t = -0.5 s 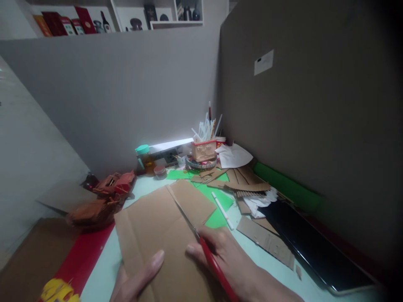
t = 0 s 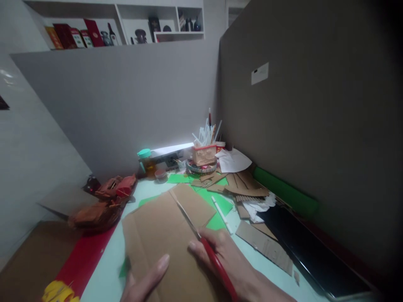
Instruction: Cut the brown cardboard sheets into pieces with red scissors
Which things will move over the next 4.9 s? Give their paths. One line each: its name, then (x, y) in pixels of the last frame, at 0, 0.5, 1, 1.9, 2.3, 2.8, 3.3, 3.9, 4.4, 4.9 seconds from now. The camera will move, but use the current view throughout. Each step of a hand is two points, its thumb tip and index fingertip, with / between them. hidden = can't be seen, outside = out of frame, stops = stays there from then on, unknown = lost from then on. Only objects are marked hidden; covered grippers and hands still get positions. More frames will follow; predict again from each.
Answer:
red-handled scissors: (203, 241) (203, 257) (170, 295) outside outside outside outside outside outside outside
right hand: (187, 242)/(204, 257) (194, 269)/(213, 275) outside outside outside outside outside outside outside outside

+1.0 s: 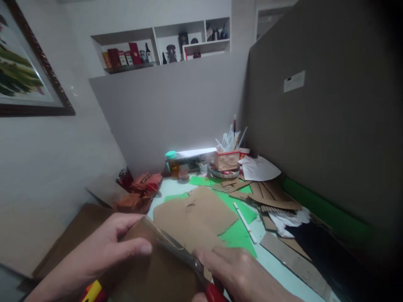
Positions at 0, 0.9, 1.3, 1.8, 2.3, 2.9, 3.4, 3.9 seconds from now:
brown rectangular cardboard sheet: (154, 273) outside outside outside outside outside outside outside
red-handled scissors: (201, 275) outside outside outside outside outside outside outside
left hand: (160, 246)/(163, 238) (159, 269)/(175, 251) (169, 283)/(187, 265) (169, 291)/(186, 269) (174, 293)/(190, 278) (181, 296)/(196, 285) outside/(198, 290) outside/(207, 286)
right hand: (196, 294)/(197, 291) outside outside outside outside outside outside outside

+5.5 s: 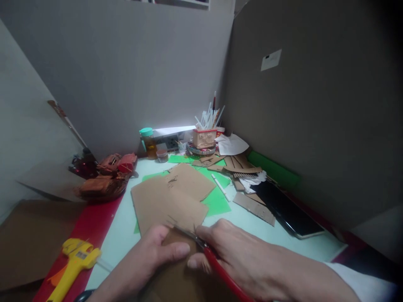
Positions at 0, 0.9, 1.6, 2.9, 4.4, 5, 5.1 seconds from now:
brown rectangular cardboard sheet: (176, 279) (184, 273) (185, 273) (188, 278) (167, 185) (159, 203) (162, 204)
red-handled scissors: (206, 249) (205, 245) (206, 247) (229, 196) (228, 199) (229, 192) (229, 192)
left hand: (193, 245)/(200, 229) (193, 250)/(196, 248) (201, 253)/(208, 251) (170, 210)/(161, 226) (162, 203)/(157, 186) (158, 200)/(157, 198) (159, 203)/(154, 203)
right hand: (192, 261)/(207, 265) (182, 258)/(212, 256) (185, 265)/(212, 267) (234, 203)/(230, 199) (249, 216)/(237, 201) (186, 206)/(173, 192) (189, 196)/(175, 194)

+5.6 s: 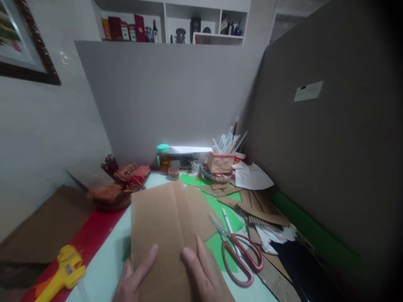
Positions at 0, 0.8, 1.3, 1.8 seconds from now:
brown rectangular cardboard sheet: (164, 245) (173, 263) (173, 261) (184, 242)
left hand: (151, 244)/(150, 240) (147, 234)/(149, 255) (149, 236)/(157, 230) (165, 251)/(174, 231)
right hand: (184, 250)/(186, 232) (194, 236)/(191, 219) (194, 235)/(189, 220) (203, 229)/(206, 208)

